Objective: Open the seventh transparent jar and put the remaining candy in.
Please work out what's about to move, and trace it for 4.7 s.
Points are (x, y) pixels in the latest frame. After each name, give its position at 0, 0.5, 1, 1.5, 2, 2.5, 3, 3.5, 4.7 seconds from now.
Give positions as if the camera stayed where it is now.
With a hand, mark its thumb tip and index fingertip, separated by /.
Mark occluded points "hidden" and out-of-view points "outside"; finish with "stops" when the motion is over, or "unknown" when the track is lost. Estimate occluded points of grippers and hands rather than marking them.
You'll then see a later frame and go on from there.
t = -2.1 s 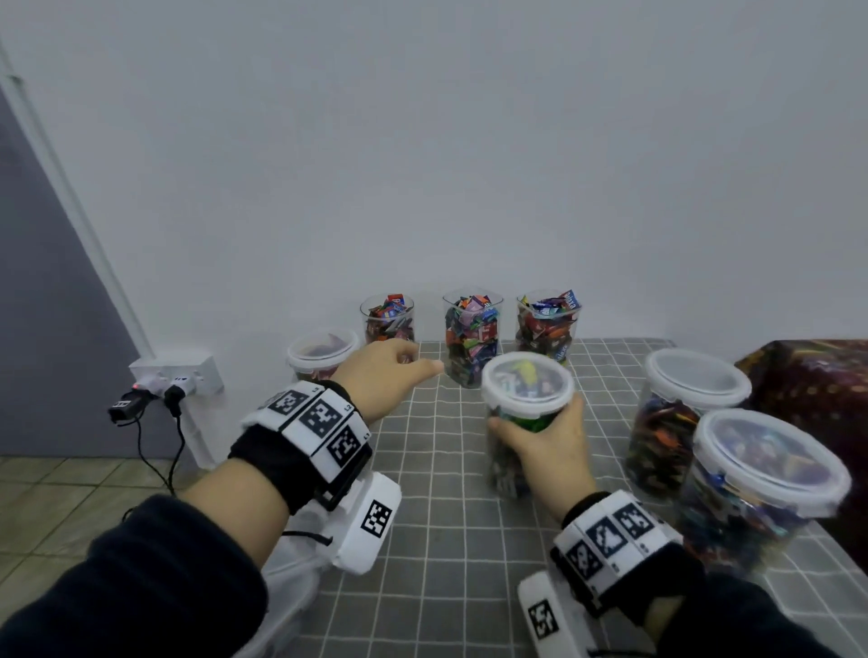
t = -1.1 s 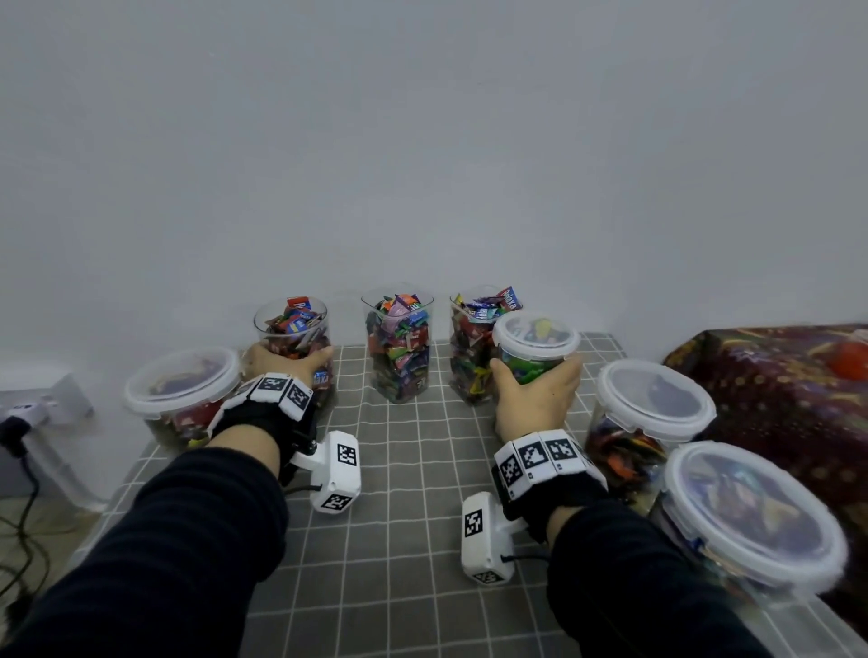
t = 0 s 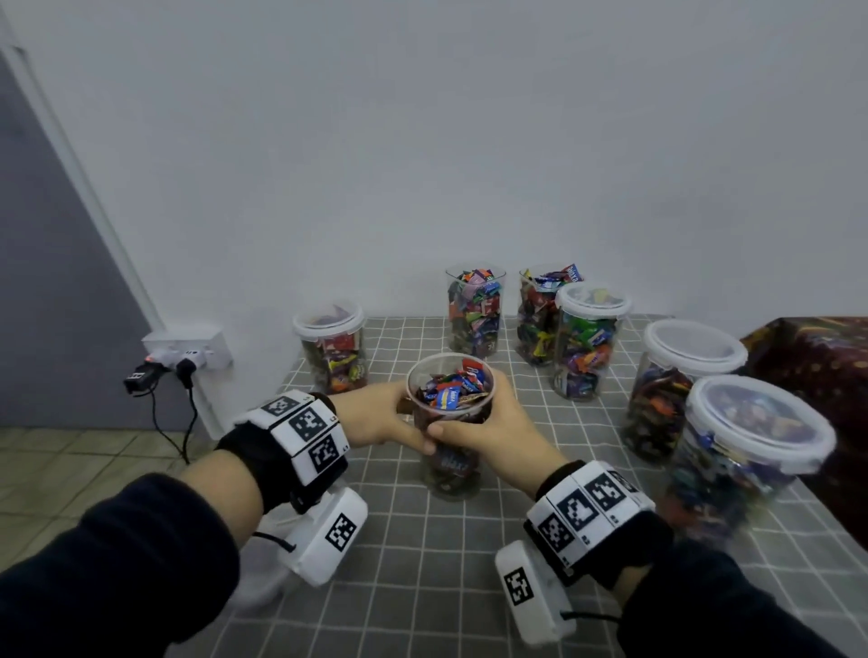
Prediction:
round transparent candy jar: (452, 426) (451, 476) (469, 491) (467, 493) (464, 496) (468, 495) (468, 498) (476, 512) (490, 500)
round clear plastic lid: hidden hidden hidden hidden (275, 542) (276, 545) (323, 424) (475, 428) (475, 432)
square clear plastic lid: hidden hidden (282, 550) (266, 554) (305, 457) (371, 493) stops
square clear plastic lid: hidden (309, 507) (335, 463) (379, 537) stops
left hand: (437, 457)/(447, 412) (331, 526)/(324, 460) (378, 489)/(352, 423) (302, 531)/(288, 454) (326, 491)/(301, 419) (304, 566)/(294, 458) (376, 447)/(357, 388) (504, 458)/(485, 375) (492, 494)/(453, 362)
right hand: (430, 436)/(460, 368) (425, 489)/(448, 408) (445, 496)/(471, 413) (444, 492)/(472, 413) (440, 498)/(470, 410) (444, 491)/(473, 410) (442, 493)/(473, 412) (442, 503)/(470, 412) (448, 504)/(481, 392)

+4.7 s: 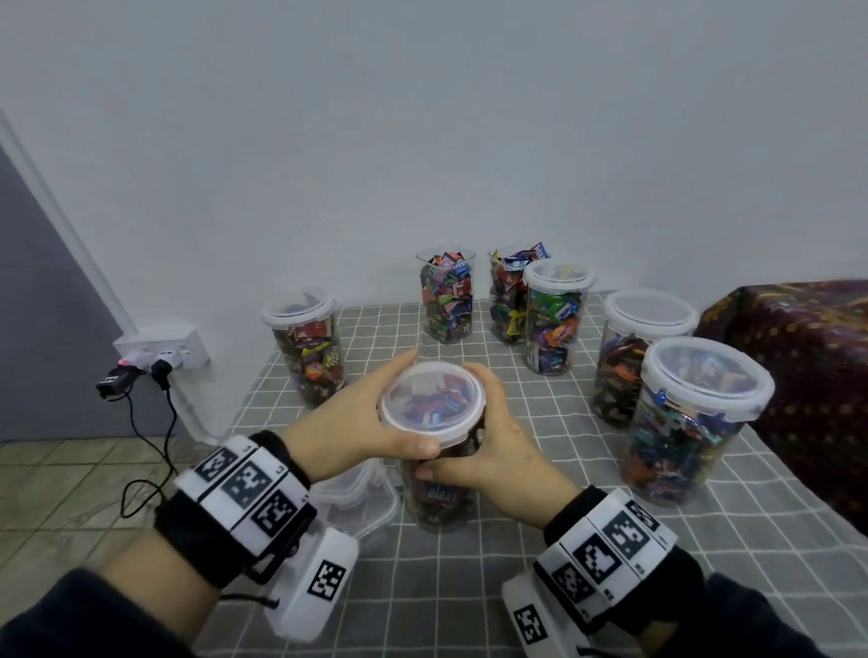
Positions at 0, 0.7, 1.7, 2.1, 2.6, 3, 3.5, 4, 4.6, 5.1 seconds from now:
round transparent candy jar: (438, 454) (434, 439) (392, 311) (392, 311) (380, 306) stops
square transparent candy jar: (446, 294) (446, 294) (445, 291) (451, 310) (466, 355) (450, 400) (443, 429) (450, 431) (443, 428) (443, 430)
round clear plastic lid: (434, 400) (430, 390) (384, 274) stops
square clear plastic lid: (346, 484) (346, 484) (346, 484) (346, 484) (342, 474) (352, 442) (447, 361) (458, 367) (445, 362) (438, 371)
left hand: (448, 455)/(419, 339) (442, 450)/(421, 329) (408, 292)/(355, 262) (413, 296)/(351, 261) (383, 434)/(358, 394) (378, 460)/(341, 412) (470, 410)/(443, 338) (476, 407)/(452, 332) (468, 398)/(442, 327) (446, 345)/(432, 339)
right hand: (415, 473)/(445, 365) (420, 448)/(441, 362) (426, 288)/(472, 262) (438, 306)/(478, 283) (453, 358)/(494, 327) (439, 412)/(478, 367) (422, 438)/(468, 378) (431, 436)/(476, 359) (460, 418)/(468, 336) (414, 413)/(446, 345)

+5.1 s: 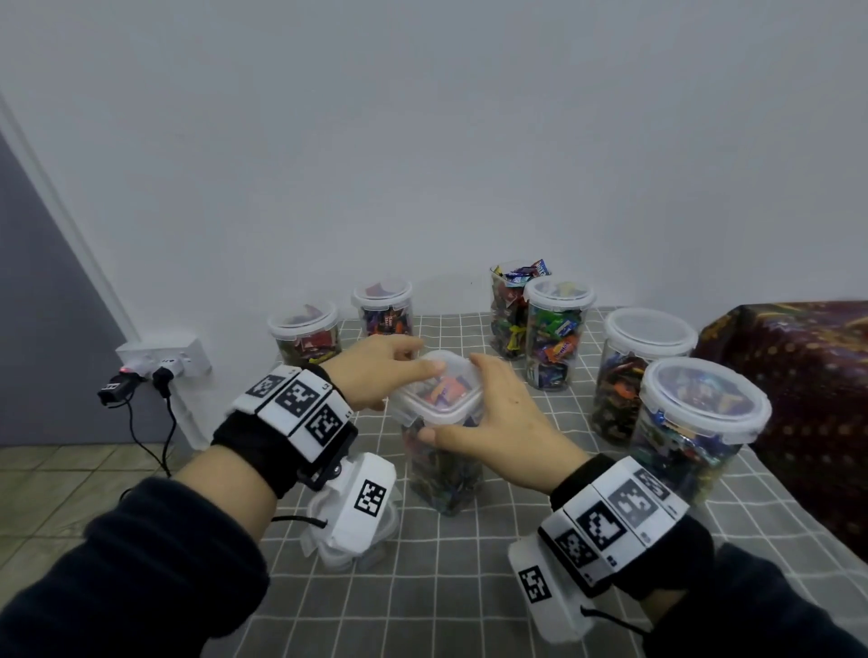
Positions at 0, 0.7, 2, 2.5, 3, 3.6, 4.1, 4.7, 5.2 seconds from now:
square transparent candy jar: (443, 445) (435, 442) (442, 317) stops
square transparent candy jar: (511, 309) (511, 309) (511, 309) (511, 309) (507, 311) (480, 224) (403, 428) (416, 433) (418, 434)
square clear plastic lid: (439, 387) (436, 386) (447, 285) stops
square clear plastic lid: (347, 540) (347, 540) (383, 493) (376, 456) (375, 445) (309, 296) (390, 370) (421, 372) (424, 374)
left hand: (448, 361)/(433, 354) (421, 361)/(409, 381) (390, 509)/(383, 448) (390, 468)/(381, 416) (393, 453)/(380, 388) (329, 261)/(280, 224) (424, 355)/(383, 298) (452, 356)/(403, 295) (459, 360)/(403, 355)
right hand: (416, 429)/(448, 361) (408, 423)/(454, 369) (423, 304)/(470, 270) (480, 238)/(509, 232) (503, 290)/(521, 281) (459, 170)/(524, 118) (360, 409)/(429, 303) (389, 444)/(443, 352) (400, 423)/(423, 354)

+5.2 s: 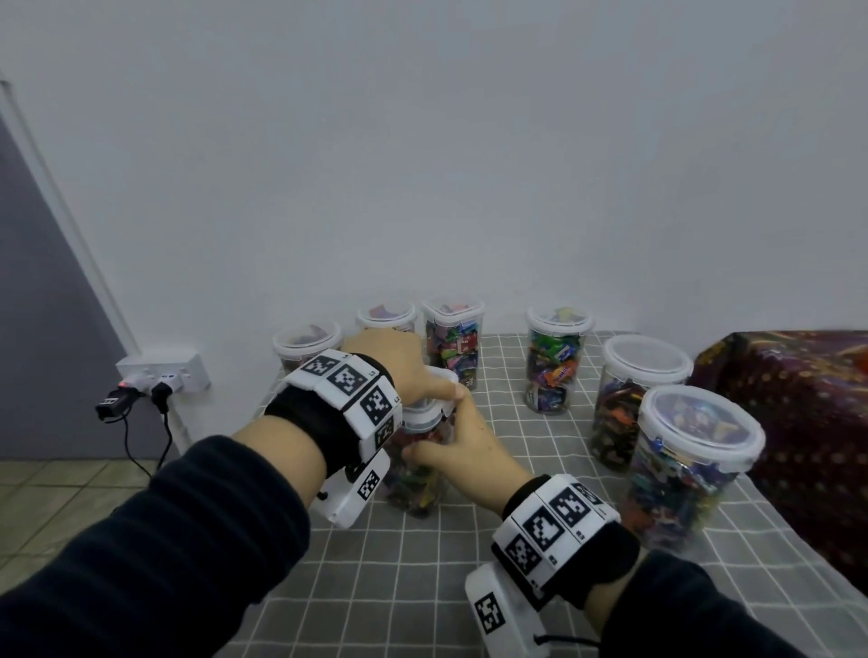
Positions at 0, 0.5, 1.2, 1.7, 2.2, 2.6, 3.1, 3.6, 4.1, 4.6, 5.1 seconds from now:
square transparent candy jar: (419, 456) (409, 448) (404, 447) (404, 447) (407, 441) (409, 442) (409, 441) (407, 442) (408, 447) (406, 448) (400, 444)
square clear plastic lid: (427, 397) (410, 392) (409, 392) (412, 393) (409, 388) (409, 394) (413, 393) (406, 395) (408, 395) (411, 396) (399, 395)
left hand: (462, 383)/(406, 377) (401, 372)/(390, 386) (397, 365)/(388, 365) (396, 360)/(389, 359) (380, 365)/(386, 373) (390, 351)/(390, 382) (404, 348)/(407, 368) (399, 355)/(372, 382) (393, 358)/(377, 392) (388, 360)/(374, 392) (387, 362)/(368, 394)
right hand: (403, 446)/(426, 377) (429, 380)/(445, 379) (432, 382)/(437, 371) (438, 386)/(442, 378) (441, 372)/(440, 364) (427, 357)/(435, 383) (424, 353)/(438, 371) (429, 354)/(440, 382) (424, 360)/(424, 389) (399, 386)/(438, 349) (389, 437)/(410, 362)

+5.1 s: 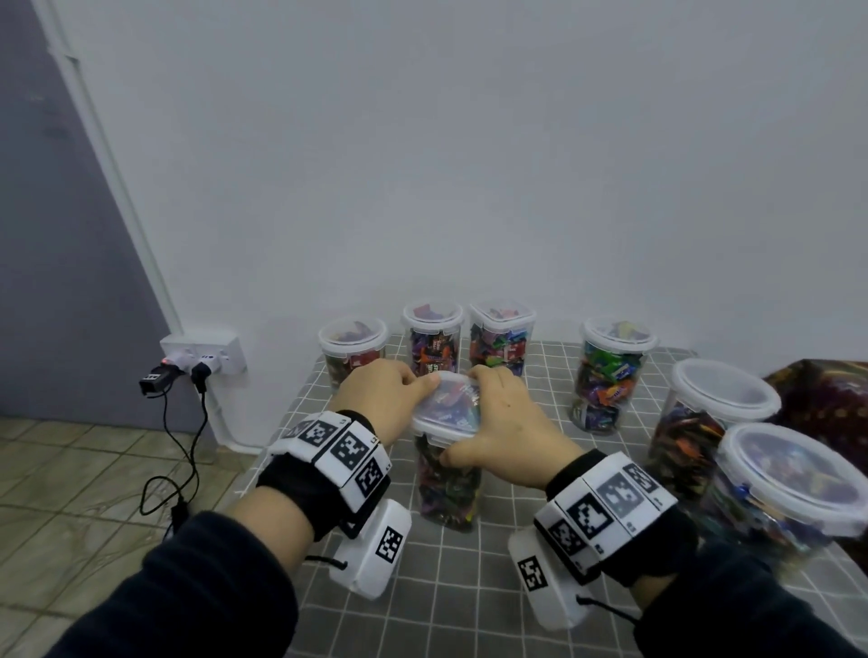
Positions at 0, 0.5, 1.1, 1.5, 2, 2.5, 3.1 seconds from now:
round transparent candy jar: (434, 342) (434, 342) (422, 350) (393, 346) (390, 333) stops
square transparent candy jar: (500, 339) (500, 339) (500, 339) (500, 339) (500, 339) (490, 349) (473, 347)
square transparent candy jar: (449, 459) (520, 399) (536, 378) (547, 364) (547, 364) (520, 398) (523, 381)
round lidded candy jar: (353, 347) (362, 373) (342, 351) (337, 339) (340, 330) stops
round clear plastic lid: (433, 313) (433, 313) (423, 312) (395, 309) (384, 309) stops
square clear plastic lid: (502, 315) (502, 315) (502, 315) (502, 315) (502, 315) (501, 314) (480, 309)
square clear plastic lid: (449, 404) (521, 353) (535, 352) (544, 352) (544, 352) (520, 352) (520, 338)
left hand: (438, 369)/(417, 401) (390, 333)/(357, 302) (356, 333)/(333, 291) (348, 323)/(328, 287) (373, 314)/(357, 264) (508, 320)/(473, 291) (477, 338)/(470, 301)
right hand: (437, 450)/(461, 369) (500, 387)/(539, 333) (404, 332)/(421, 309) (373, 331)/(393, 305) (377, 302)/(412, 277) (498, 367)/(525, 347) (508, 367)/(521, 333)

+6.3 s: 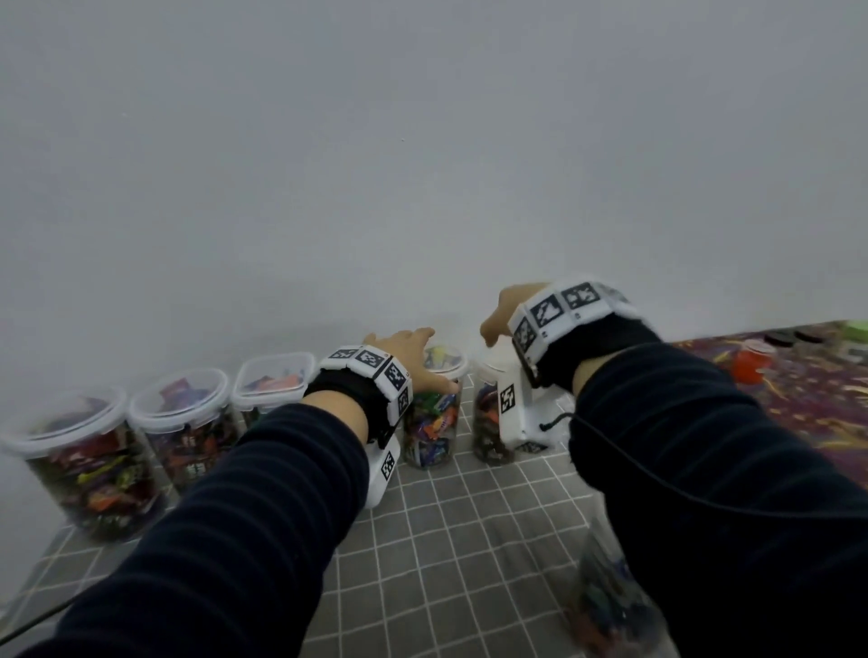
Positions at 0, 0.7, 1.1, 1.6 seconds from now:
round candy jar with green sweets: (434, 407) (430, 373) stops
round lidded jar of dark candy: (494, 410) (513, 424) (511, 418) (513, 403)
round lidded jar of bluish candy: (613, 590) outside (678, 538) (581, 398)
left hand: (457, 385)/(431, 327) (529, 417)/(524, 356) (515, 398)/(526, 345) (503, 373)/(512, 343)
right hand: (498, 328)/(514, 316) (653, 602)/(603, 471) (612, 485)/(600, 405) (553, 374)/(575, 363)

